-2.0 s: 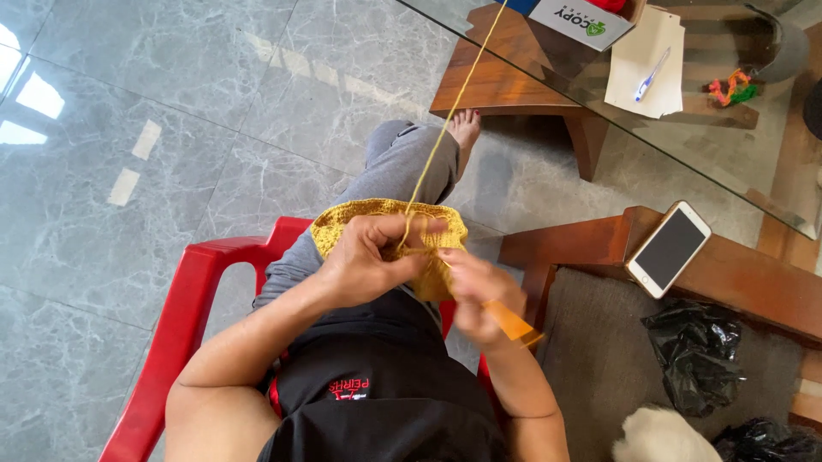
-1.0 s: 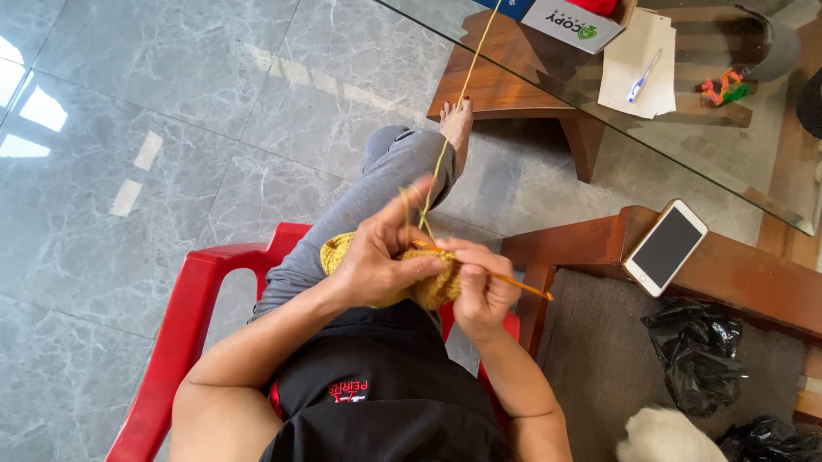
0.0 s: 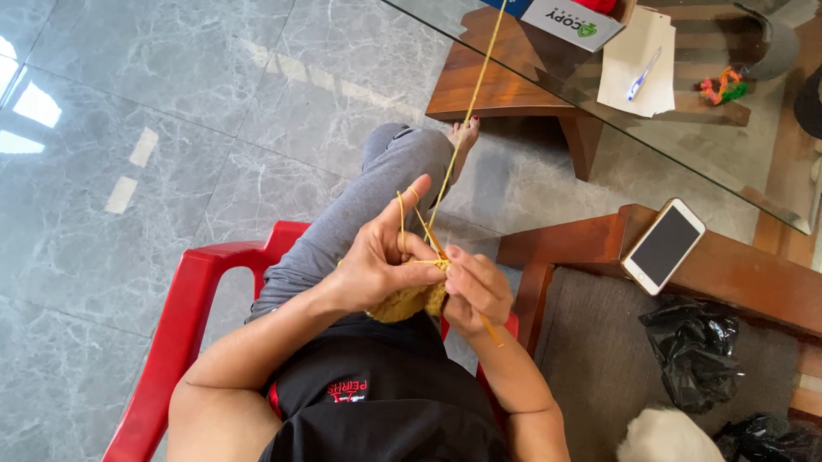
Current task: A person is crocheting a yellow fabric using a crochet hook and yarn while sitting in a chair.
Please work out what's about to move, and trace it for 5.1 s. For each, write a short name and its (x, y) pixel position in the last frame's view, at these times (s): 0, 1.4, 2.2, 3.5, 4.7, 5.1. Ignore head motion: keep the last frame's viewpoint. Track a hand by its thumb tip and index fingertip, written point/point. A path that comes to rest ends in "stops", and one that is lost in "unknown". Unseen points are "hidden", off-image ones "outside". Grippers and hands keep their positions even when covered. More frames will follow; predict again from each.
orange crochet hook: (460, 278) (502, 279) (499, 283) (473, 295) (509, 294) (500, 292)
left hand: (444, 282)/(426, 179) (426, 270)/(433, 200) (441, 281)/(444, 203) (437, 283)/(438, 198) (432, 286)/(446, 212) (427, 280)/(442, 219)
right hand: (446, 281)/(447, 274) (505, 283)/(481, 273) (490, 283)/(475, 271) (460, 291)/(452, 274) (511, 300)/(494, 285) (496, 295)/(481, 286)

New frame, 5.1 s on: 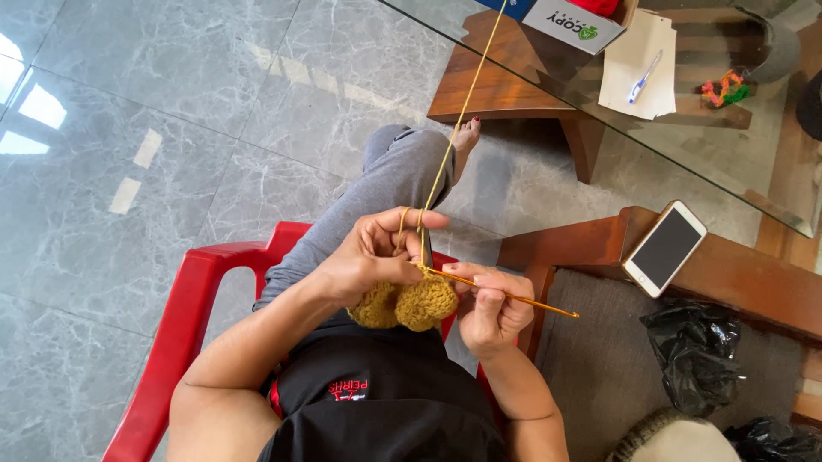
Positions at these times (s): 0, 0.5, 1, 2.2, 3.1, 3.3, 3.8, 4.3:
orange crochet hook: (501, 291) (506, 283) (499, 275) (494, 299) (497, 284) (492, 282) (501, 300) (495, 299)
left hand: (428, 279)/(444, 219) (431, 270)/(441, 215) (439, 266)/(441, 207) (420, 264)/(441, 218) (417, 247)/(437, 204) (424, 267)/(440, 199) (432, 282)/(445, 209) (419, 272)/(440, 214)
right hand: (497, 295)/(482, 286) (509, 285)/(490, 278) (499, 273)/(482, 266) (480, 297)/(470, 284) (495, 291)/(468, 273) (486, 285)/(469, 274) (469, 286)/(461, 277) (465, 286)/(455, 278)

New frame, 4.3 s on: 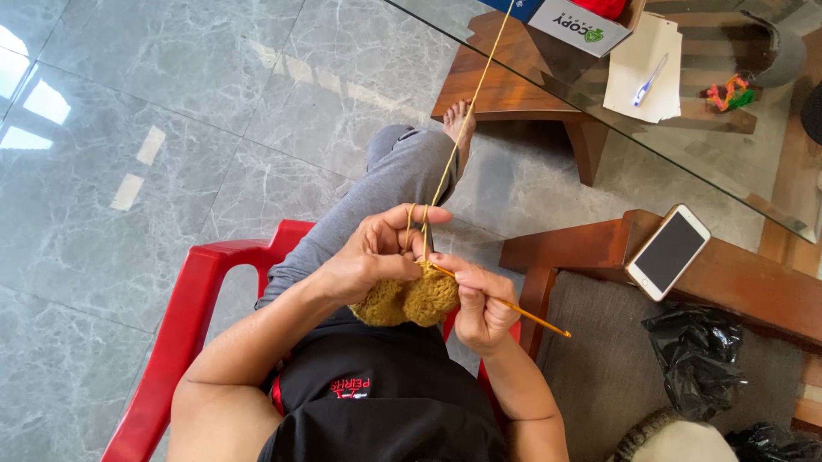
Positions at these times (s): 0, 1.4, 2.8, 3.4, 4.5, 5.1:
yellow crocheted fabric: (411, 296) (405, 303) (417, 269) (418, 272) (403, 286) (402, 237)
orange crochet hook: (500, 300) (489, 251) (502, 232) (498, 248) (465, 268) (475, 210)
left hand: (423, 272)/(445, 214) (421, 291)/(438, 206) (410, 278)/(420, 189) (428, 255)/(434, 194) (438, 261)/(441, 209) (437, 219)/(442, 168)
right hand: (469, 287)/(460, 279) (480, 255)/(469, 252) (471, 227)/(459, 225) (484, 243)/(472, 237) (456, 274)/(448, 271) (454, 201)/(449, 196)

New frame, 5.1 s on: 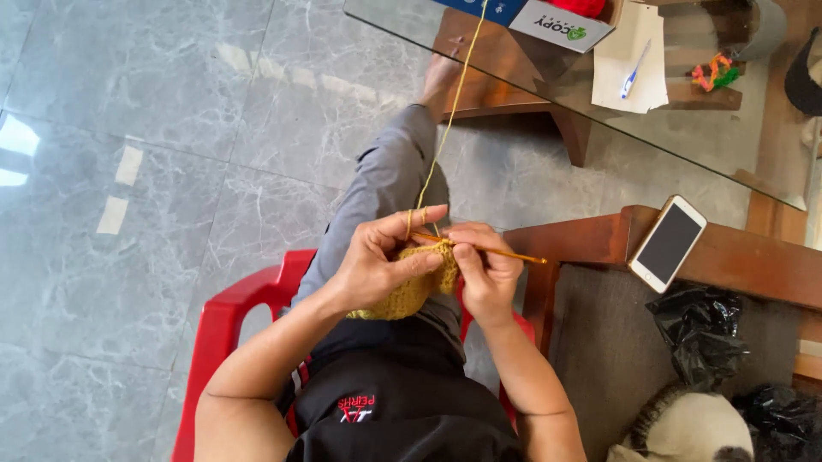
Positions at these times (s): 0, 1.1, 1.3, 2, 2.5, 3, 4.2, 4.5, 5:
yellow crocheted fabric: (411, 282) (424, 247) (429, 264) (476, 319) (483, 305) (415, 304) (402, 328) (414, 323) (430, 332)
orange crochet hook: (479, 248) (479, 217) (493, 248) (561, 306) (562, 277) (444, 323) (492, 309) (484, 315) (496, 301)
left hand: (443, 262)/(442, 210) (409, 266)/(402, 153) (423, 248)/(407, 171) (479, 306)/(488, 240) (486, 284)/(500, 228) (436, 301)/(433, 230) (414, 311)/(440, 272) (430, 307)/(443, 247) (379, 293)/(368, 313)
right hand: (458, 242)/(452, 235) (447, 219)/(434, 220) (466, 239)/(458, 230) (540, 300)/(526, 293) (544, 273)/(532, 274) (438, 316)/(437, 302) (483, 312)/(478, 306) (465, 301)/(461, 299) (497, 304)/(488, 301)

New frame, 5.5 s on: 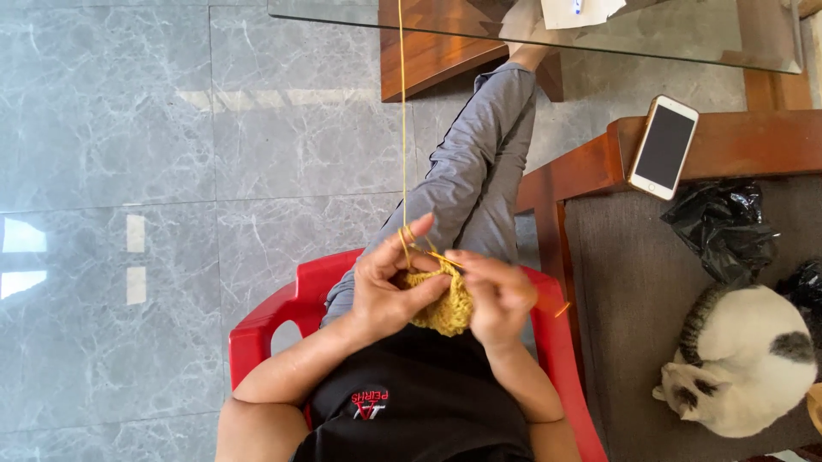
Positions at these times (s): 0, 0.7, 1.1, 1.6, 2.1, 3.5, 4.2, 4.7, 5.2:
orange crochet hook: (495, 280) (511, 261) (495, 263) (508, 246) (514, 262) (518, 288) (504, 272) (467, 302) (522, 296)
left hand: (450, 284)/(427, 223) (426, 242)/(421, 255) (388, 279)/(382, 305) (435, 289)/(446, 243) (436, 287)/(441, 239) (435, 276)/(434, 230) (373, 299)/(391, 295) (449, 297)/(430, 211) (430, 292)/(439, 230)
right hand: (463, 270)/(462, 265) (513, 263)/(504, 258) (495, 268)/(485, 270) (504, 249)/(493, 250) (497, 263)/(489, 259) (497, 281)/(494, 284) (494, 275)/(485, 275) (460, 273)/(455, 288) (506, 295)/(495, 293)

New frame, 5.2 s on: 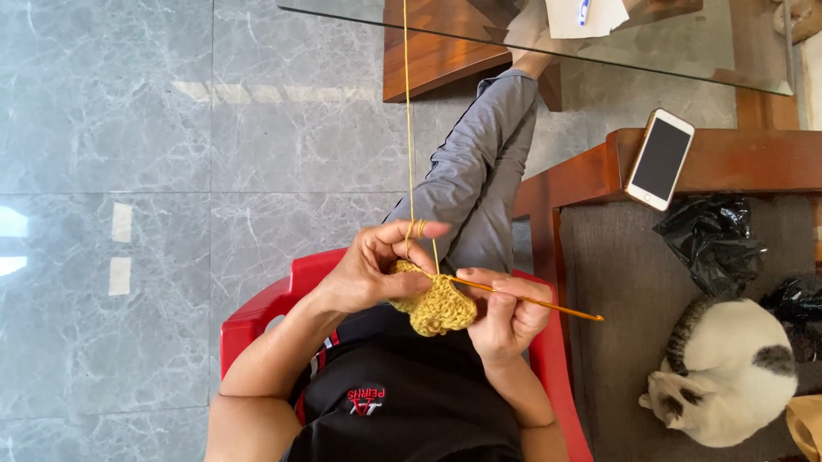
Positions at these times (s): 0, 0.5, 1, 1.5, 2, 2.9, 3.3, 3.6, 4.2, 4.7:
orange crochet hook: (524, 298) (522, 294) (486, 294) (511, 268) (519, 281) (498, 277) (480, 292) (467, 280) (524, 295) (514, 276)
left hand: (433, 290)/(444, 230) (439, 292)/(448, 236) (448, 298)/(454, 233) (441, 291)/(442, 222) (441, 290)/(446, 233) (448, 282)/(445, 224) (451, 281)/(434, 208) (449, 281)/(444, 215) (433, 286)/(447, 234) (431, 290)/(448, 248)
right hand: (509, 296)/(497, 294) (510, 294)/(504, 286) (459, 285)/(463, 282) (514, 271)/(501, 269) (516, 285)/(504, 280) (484, 274)/(479, 272) (458, 277)/(463, 272) (455, 274)/(463, 272) (510, 291)/(503, 287) (505, 278)/(499, 277)

